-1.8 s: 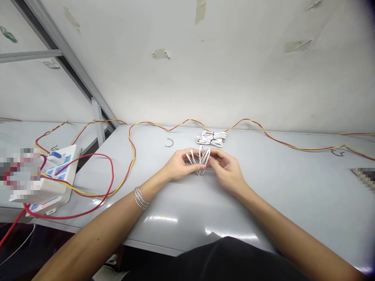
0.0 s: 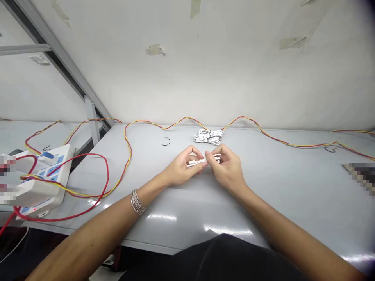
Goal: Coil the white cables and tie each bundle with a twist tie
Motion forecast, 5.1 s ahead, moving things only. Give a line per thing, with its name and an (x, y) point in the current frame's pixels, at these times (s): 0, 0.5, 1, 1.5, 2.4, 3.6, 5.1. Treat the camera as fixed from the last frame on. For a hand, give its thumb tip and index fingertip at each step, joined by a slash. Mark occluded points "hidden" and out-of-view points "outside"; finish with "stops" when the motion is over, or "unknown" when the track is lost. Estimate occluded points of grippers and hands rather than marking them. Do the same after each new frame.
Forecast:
white cable: (203, 160) (199, 162) (201, 163) (201, 163) (203, 164) (195, 160) (188, 146)
black twist tie: (168, 141) (168, 141) (168, 141) (168, 141) (168, 141) (164, 143) (191, 148)
left hand: (212, 166)/(200, 160) (208, 165)/(195, 163) (211, 166)/(198, 164) (210, 167)/(197, 163) (203, 168)/(199, 172) (205, 164)/(199, 163) (194, 145)/(188, 146)
right hand: (204, 151)/(214, 161) (201, 153)/(200, 166) (202, 151)/(207, 165) (200, 152)/(205, 161) (202, 151)/(208, 161) (169, 147)/(167, 141) (196, 147)/(195, 147)

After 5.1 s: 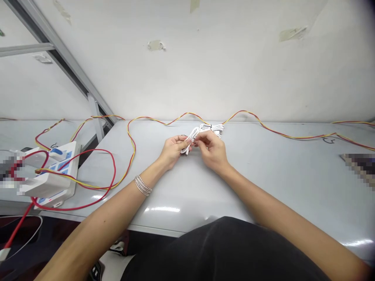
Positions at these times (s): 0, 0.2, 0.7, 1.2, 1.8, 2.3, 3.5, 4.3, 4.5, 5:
white cable: (190, 140) (190, 140) (190, 139) (190, 141) (193, 140) (195, 143) (191, 144) (190, 148) stops
right hand: (197, 141)/(197, 141) (197, 142)/(196, 142) (195, 143)/(194, 143) (192, 144)/(193, 142) (197, 145)/(196, 129) (192, 149)/(193, 136) (192, 146)/(192, 146) (194, 145)/(195, 145) stops

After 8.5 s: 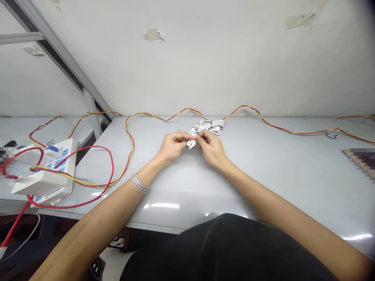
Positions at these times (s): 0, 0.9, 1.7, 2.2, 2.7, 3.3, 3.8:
white cable: (192, 139) (191, 147) (190, 143) (191, 142) (176, 131) stops
black twist tie: (196, 137) (194, 139) (193, 140) (194, 140) (175, 131) (173, 132) hidden
left hand: (193, 143)/(196, 140) (194, 145)/(191, 139) (195, 138)/(190, 129) (198, 141)/(190, 131) (172, 132)/(171, 125) (172, 131)/(174, 129) (173, 133)/(177, 131)

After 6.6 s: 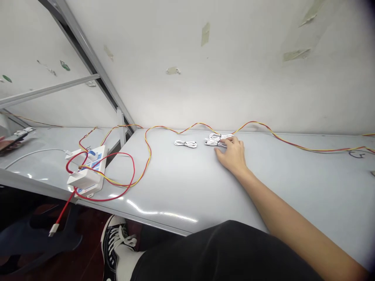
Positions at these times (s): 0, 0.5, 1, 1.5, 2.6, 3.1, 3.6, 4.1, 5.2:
white cable: (216, 142) (216, 143) (213, 144) (205, 144) (210, 147) (205, 150) (207, 151) (207, 154) (202, 151)
black twist tie: (217, 143) (217, 144) (213, 144) (205, 146) (208, 152) (203, 155) (204, 155) (202, 153) (197, 150)
right hand: (216, 148)/(218, 141) (217, 148)/(218, 143) (215, 147)/(213, 143) (204, 149)/(206, 146) (200, 153)/(204, 145) (196, 159)/(201, 152) (195, 159)/(200, 154) (200, 154)/(200, 154) (196, 155)/(195, 150)

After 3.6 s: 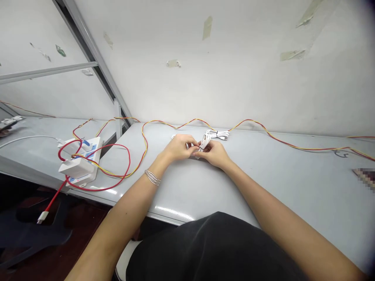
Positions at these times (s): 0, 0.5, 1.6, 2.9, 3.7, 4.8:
white cable: (204, 143) (202, 146) (199, 143) (199, 143) (197, 142) (196, 146)
black twist tie: (200, 148) (198, 146) (194, 142) (195, 142) (195, 143) (192, 134)
left hand: (197, 148)/(199, 150) (199, 145)/(198, 148) (194, 142)/(194, 144) (195, 140)/(196, 143) (197, 141)/(196, 145) (187, 128)/(186, 131)
right hand: (192, 154)/(196, 150) (197, 149)/(196, 149) (193, 149)/(192, 145) (195, 148)/(202, 137) (195, 150)/(199, 133) (201, 150)/(197, 147)

